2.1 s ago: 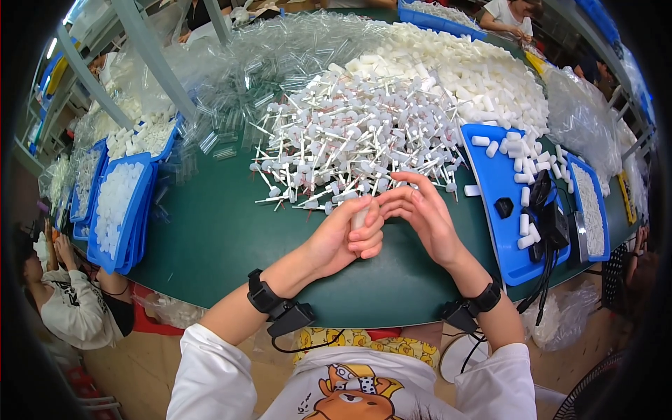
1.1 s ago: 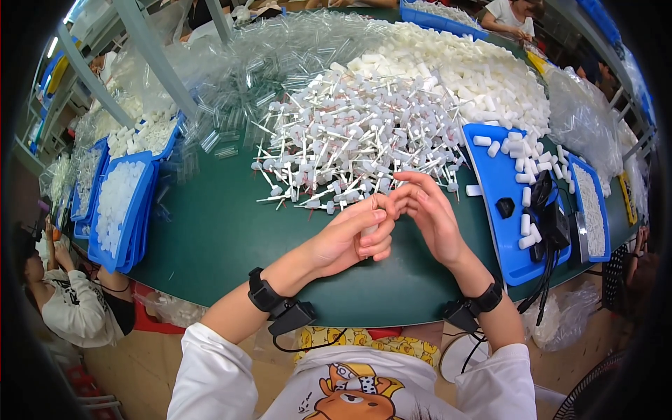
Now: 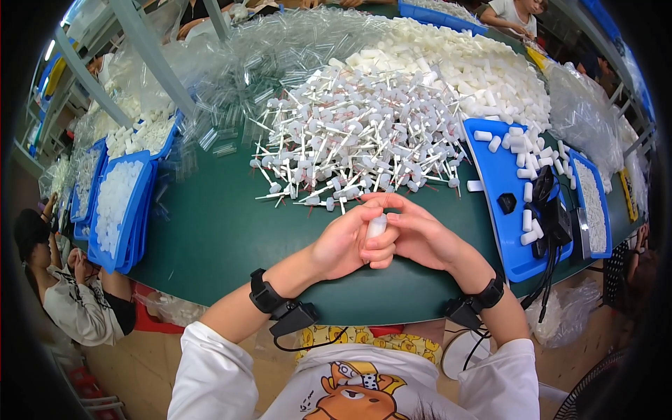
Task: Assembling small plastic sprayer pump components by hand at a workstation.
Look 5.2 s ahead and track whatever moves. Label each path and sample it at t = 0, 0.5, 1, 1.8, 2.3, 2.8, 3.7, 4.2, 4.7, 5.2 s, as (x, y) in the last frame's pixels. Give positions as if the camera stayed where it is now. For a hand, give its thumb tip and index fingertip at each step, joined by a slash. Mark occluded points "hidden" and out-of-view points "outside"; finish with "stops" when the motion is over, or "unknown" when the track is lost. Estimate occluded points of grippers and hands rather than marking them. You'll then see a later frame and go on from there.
white plastic pump assembly: (376, 226) (374, 229) (390, 226) (376, 232) (381, 218) (382, 200) (378, 186) (372, 180) stops
left hand: (377, 206)/(400, 207) (378, 208)/(393, 217) (396, 221)/(402, 219) (380, 212)/(388, 219) (375, 217)/(399, 199) (388, 213)/(382, 179) (375, 196)/(362, 162) (368, 189)/(361, 164) stops
right hand: (391, 215)/(365, 201) (390, 215)/(364, 222) (403, 200)/(385, 214) (387, 216)/(370, 224) (400, 191)/(372, 212) (394, 230)/(388, 172) (420, 195)/(423, 189) (442, 184)/(433, 211) (450, 174)/(454, 219) (440, 172)/(446, 214)

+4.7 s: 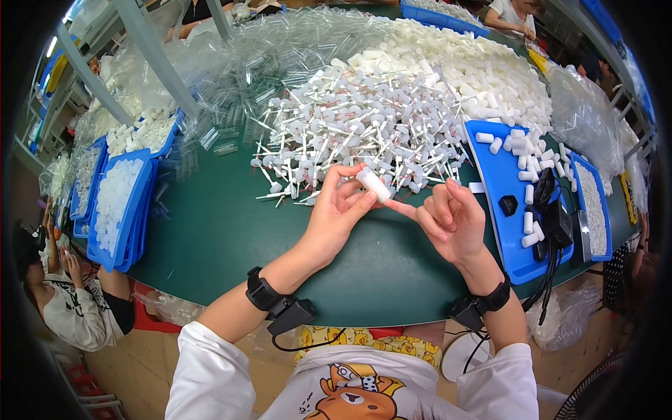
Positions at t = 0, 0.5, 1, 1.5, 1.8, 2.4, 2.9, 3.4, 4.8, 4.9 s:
white plastic pump assembly: (374, 185) (374, 184) (375, 183) (372, 184) (373, 185) (376, 189) (376, 191) (371, 189) (379, 196) (377, 198)
left hand: (372, 194)/(362, 171) (371, 194)/(363, 169) (367, 186)/(364, 169) (368, 187)/(372, 168) (368, 188)/(368, 171) (371, 191)/(374, 171) (373, 194)/(374, 173) (373, 194)/(363, 173) (388, 208)/(374, 184) (383, 204)/(376, 182)
right hand: (452, 176)/(456, 221) (442, 174)/(447, 216) (455, 172)/(457, 212) (453, 176)/(453, 215) (453, 173)/(454, 214) (442, 183)/(452, 216) (441, 177)/(454, 214) (442, 188)/(451, 220) stops

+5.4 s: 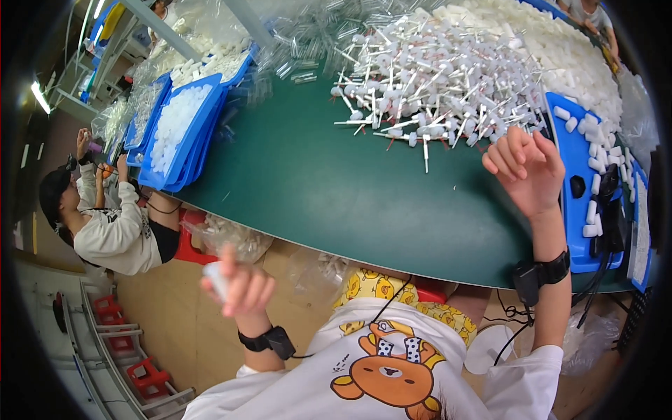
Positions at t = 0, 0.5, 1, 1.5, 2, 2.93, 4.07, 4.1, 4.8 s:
left hand: (204, 278)/(219, 273) (294, 263)/(323, 267) (271, 254)/(251, 258) (363, 258)/(349, 251) (330, 252)/(328, 247) (348, 291)/(349, 289) (401, 388)/(429, 385) (404, 384)/(432, 381) unknown
right hand: (535, 128)/(527, 162) (525, 136)/(509, 167) (512, 142)/(482, 168) (506, 146)/(473, 170) (496, 152)/(463, 173) (495, 158)/(463, 168) (378, 379)/(357, 383) (383, 374)/(364, 379) (410, 274)/(393, 260)

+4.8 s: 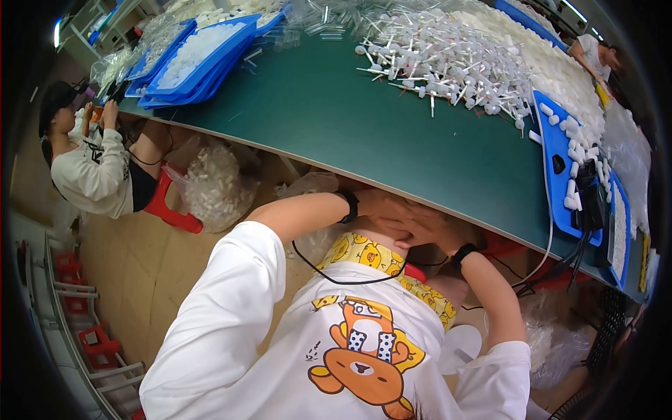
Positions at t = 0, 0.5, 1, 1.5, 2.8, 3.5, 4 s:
right hand: (397, 237)/(384, 218) (410, 266)/(402, 246) (391, 223)/(386, 203) (398, 226)/(396, 207) (399, 242)/(394, 227) (451, 213)/(445, 131) (501, 97)/(504, 88)

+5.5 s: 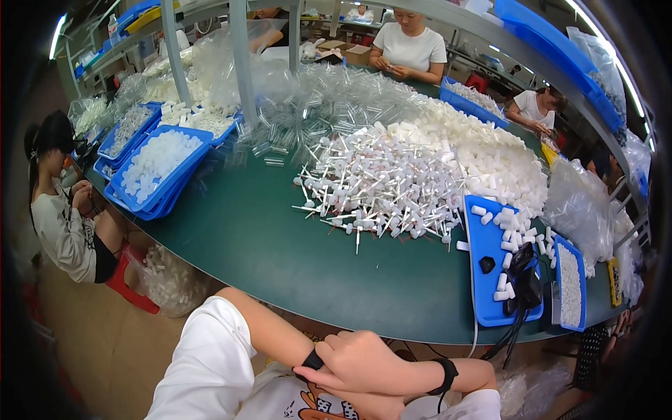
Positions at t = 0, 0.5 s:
left hand: (414, 400)/(414, 396) (377, 418)/(376, 413)
right hand: (309, 368)/(341, 356) (331, 330)/(343, 337)

